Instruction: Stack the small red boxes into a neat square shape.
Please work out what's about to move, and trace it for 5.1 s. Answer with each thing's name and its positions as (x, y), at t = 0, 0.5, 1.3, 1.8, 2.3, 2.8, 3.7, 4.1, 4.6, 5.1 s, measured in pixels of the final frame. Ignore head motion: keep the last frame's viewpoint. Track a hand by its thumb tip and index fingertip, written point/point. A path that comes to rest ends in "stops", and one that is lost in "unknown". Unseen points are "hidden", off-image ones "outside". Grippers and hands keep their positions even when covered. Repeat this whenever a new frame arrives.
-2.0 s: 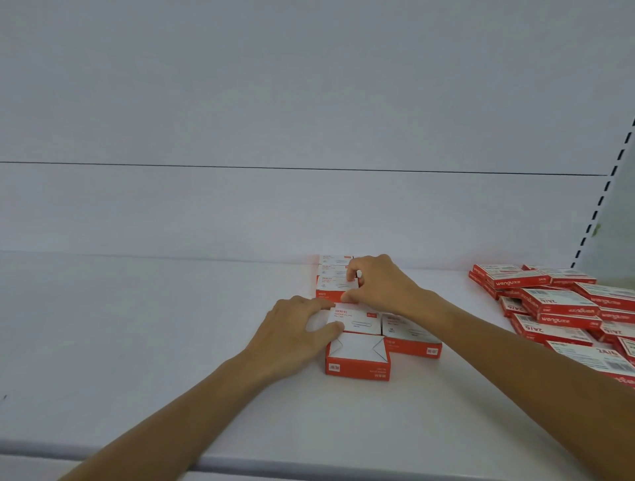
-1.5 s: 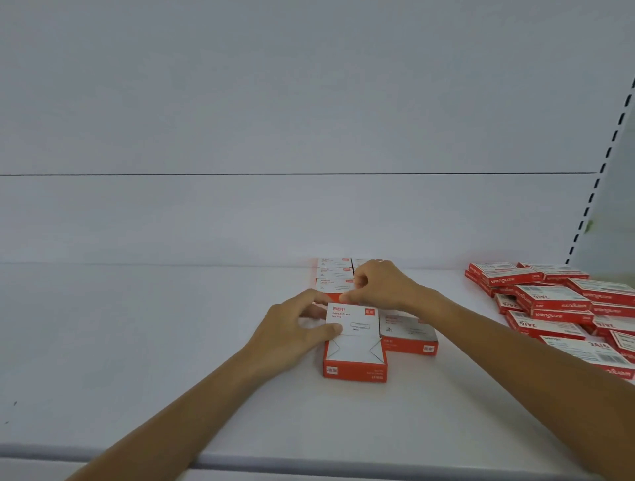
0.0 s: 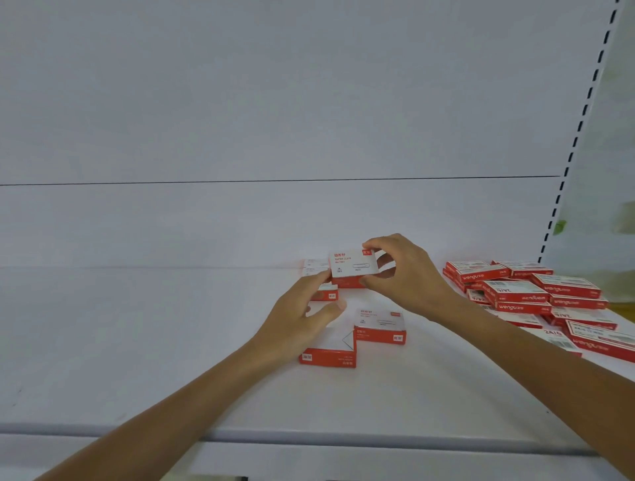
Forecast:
small red and white box: (354, 267) (361, 297) (356, 286) stops
small red and white box: (330, 349) (337, 352) (332, 343) (307, 321) (292, 297) (310, 300) (311, 303) stops
small red and white box: (380, 325) (380, 325) (380, 325) (380, 325) (380, 325) (380, 325) (380, 325) (380, 325) (380, 325) (363, 306)
left hand: (344, 294)/(344, 261) (352, 327)/(346, 314) (338, 366)/(340, 322) (293, 287)/(309, 316) (276, 295)/(287, 276) (283, 290)/(288, 292) (299, 325)/(300, 309) (299, 324)/(301, 311) (319, 343)/(329, 329) (345, 326)/(353, 299)
right hand: (357, 274)/(361, 242) (366, 300)/(371, 283) (369, 279)/(383, 264) (321, 341)/(308, 292) (295, 325)/(307, 291) (312, 311)/(324, 282) (314, 308)/(330, 293) (314, 308)/(328, 295) (363, 295)/(373, 290) (367, 319)/(368, 283)

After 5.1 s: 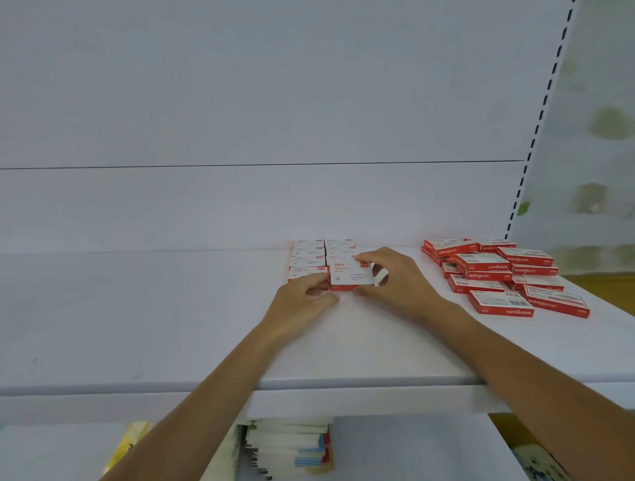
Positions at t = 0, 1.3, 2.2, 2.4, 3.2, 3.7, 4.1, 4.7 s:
red and white staple box: hidden hidden hidden hidden (467, 243) (438, 247) (435, 231) (427, 235)
red and white staple box: hidden hidden hidden hidden (525, 249) (470, 260) stops
red and white staple box: hidden hidden (512, 257) (493, 255) (526, 270) stops
red and white staple box: hidden hidden (475, 262) (475, 262) (488, 287) (494, 286) stops
red and white staple box: (501, 303) (501, 303) (501, 303) (501, 303) (504, 338) stops
red and white staple box: (556, 300) (556, 300) (556, 300) (556, 300) (566, 312) stops
red and white staple box: hidden hidden (464, 287) (464, 287) (482, 315) (495, 311) stops
red and white staple box: hidden hidden (476, 277) (476, 277) (504, 303) (520, 297) stops
left hand: (335, 294)/(341, 271) (344, 309)/(338, 293) (464, 234)/(447, 228) (472, 238)/(450, 227) (476, 248)/(465, 257) (437, 249)/(430, 245) (437, 234)/(417, 229) (421, 235)/(407, 222)
right hand: (354, 288)/(354, 257) (349, 276)/(356, 261) (499, 234)/(501, 229) (477, 240)/(469, 232) (492, 251)/(484, 264) (443, 252)/(432, 244) (435, 239)/(430, 210) (435, 238)/(429, 219)

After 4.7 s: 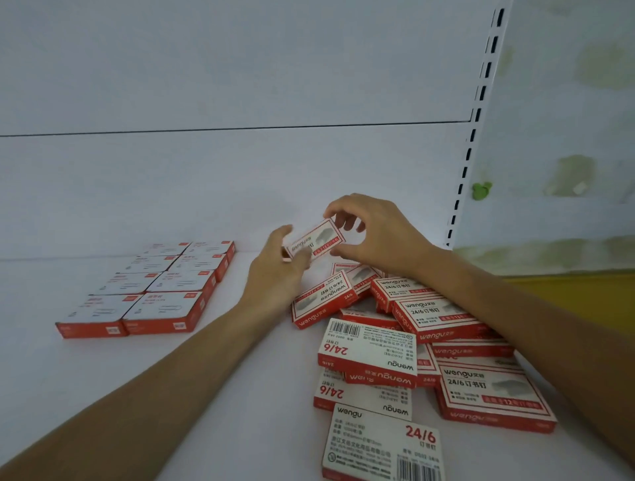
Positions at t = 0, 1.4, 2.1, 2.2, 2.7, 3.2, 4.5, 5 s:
red and white staple box: (314, 241) (340, 249) stops
red and white staple box: hidden (407, 262) (391, 224) (378, 232) (348, 227) (386, 223) (375, 248) (379, 247)
red and white staple box: (322, 300) (322, 300) (322, 300) (322, 300) (322, 300) (322, 300) (316, 302) (310, 267)
left hand: (306, 241)/(295, 219) (334, 253)/(346, 262) (347, 247)/(343, 222) (358, 246)/(335, 201) (335, 227)/(318, 213) (344, 246)/(351, 226) (320, 309)/(308, 266) (324, 286)/(316, 250)
right hand: (327, 245)/(322, 214) (359, 232)/(366, 226) (387, 203)/(386, 228) (374, 205)/(365, 234) (355, 246)/(350, 201) (395, 236)/(395, 200) (345, 255)/(346, 251) (346, 266)/(331, 264)

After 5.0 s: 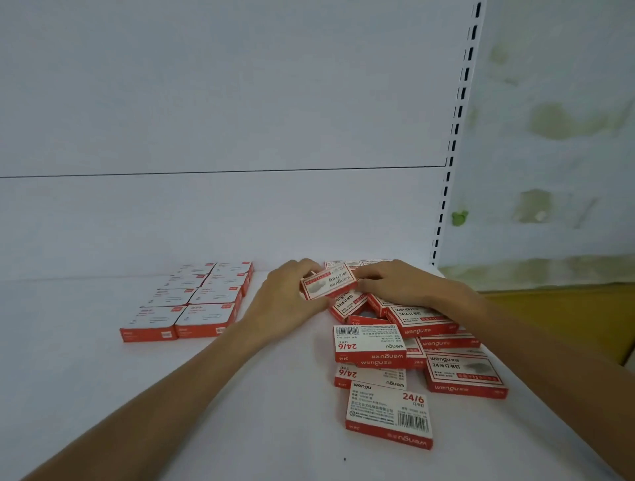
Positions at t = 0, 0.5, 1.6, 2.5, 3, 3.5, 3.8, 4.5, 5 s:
red and white staple box: (328, 281) (344, 270) (357, 237) (347, 274) stops
red and white staple box: (348, 303) (348, 303) (348, 303) (353, 296) (352, 297) (345, 298) (338, 285) (363, 252) (384, 246)
left hand: (336, 296)/(327, 268) (341, 278)/(318, 233) (339, 261)/(333, 241) (349, 292)/(350, 285) (346, 288)/(337, 275) (348, 298)/(338, 291) (325, 274)/(323, 269) (331, 268)/(340, 247) (350, 283)/(359, 273)
right hand: (351, 281)/(338, 280) (347, 272)/(333, 245) (364, 248)/(363, 218) (360, 283)/(357, 270) (356, 275)/(364, 263) (353, 295)/(347, 276) (351, 297)/(343, 264) (368, 261)/(373, 232) (388, 253)/(394, 231)

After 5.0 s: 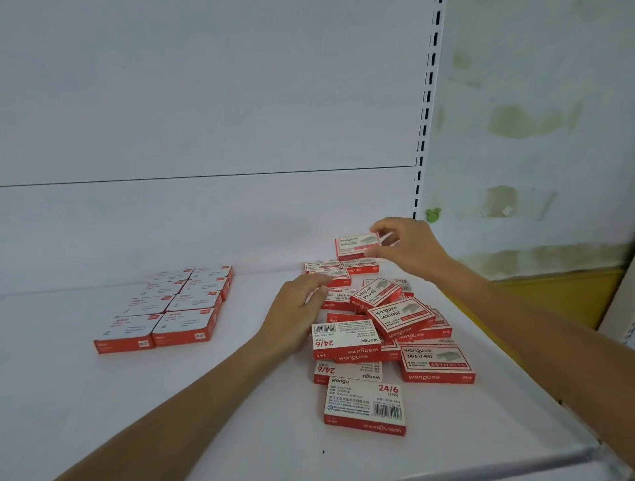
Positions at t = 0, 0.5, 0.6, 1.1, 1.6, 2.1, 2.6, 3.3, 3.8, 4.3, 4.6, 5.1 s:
red and white staple box: (358, 245) (367, 275) (360, 273) stops
red and white staple box: (376, 295) (376, 295) (376, 295) (376, 295) (380, 292) (354, 249) (323, 238) (319, 261) stops
red and white staple box: (402, 317) (402, 317) (402, 317) (402, 317) (402, 317) (402, 317) (402, 317) (402, 317) (402, 317) (402, 317) (398, 310) (377, 267)
left hand: (327, 282)/(336, 272) (330, 293)/(334, 283) (331, 292)/(335, 282) (325, 274)/(337, 284) (351, 291)/(364, 293) (334, 271)/(341, 252) (320, 279)/(310, 241) (329, 299)/(317, 278) (327, 297)/(321, 276) (404, 329)/(387, 304) (398, 323)/(383, 294) (369, 291)/(357, 251)
right hand: (364, 251)/(369, 230) (373, 273)/(377, 266) (367, 274)/(372, 269) (364, 268)/(366, 264) (395, 295)/(372, 280) (358, 257)/(360, 229) (326, 246)/(326, 218) (323, 263)/(328, 254) (325, 261)/(326, 251) (366, 275)/(365, 280) (394, 325)/(381, 293) (379, 281)/(375, 244)

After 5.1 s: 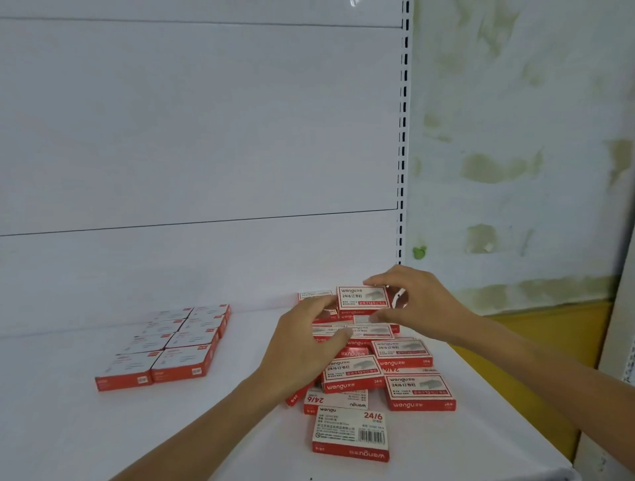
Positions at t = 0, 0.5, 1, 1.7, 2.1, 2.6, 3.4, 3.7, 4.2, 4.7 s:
red and white staple box: (362, 300) (345, 278) (355, 298) (349, 293) (346, 293) (346, 293) hidden hidden hidden hidden
red and white staple box: (298, 395) (298, 395) (298, 395) (298, 395) (302, 372) (295, 342) (306, 307) (300, 294) (310, 314) (320, 286)
left hand: (355, 322)/(343, 285) (347, 311)/(336, 273) (330, 320)/(337, 320) (331, 312)/(338, 322) (310, 353)/(296, 348) (290, 363)/(290, 322) (288, 312)/(285, 306) (291, 296)/(289, 279) (286, 293)/(286, 287) (306, 302)/(315, 284)
right hand: (365, 314)/(360, 279) (350, 286)/(350, 257) (361, 300)/(360, 287) (352, 297)/(353, 284) (338, 300)/(333, 289) (300, 348)/(287, 328) (309, 326)/(306, 294) (290, 330)/(309, 298) (309, 321)/(298, 295) (322, 294)/(322, 274)

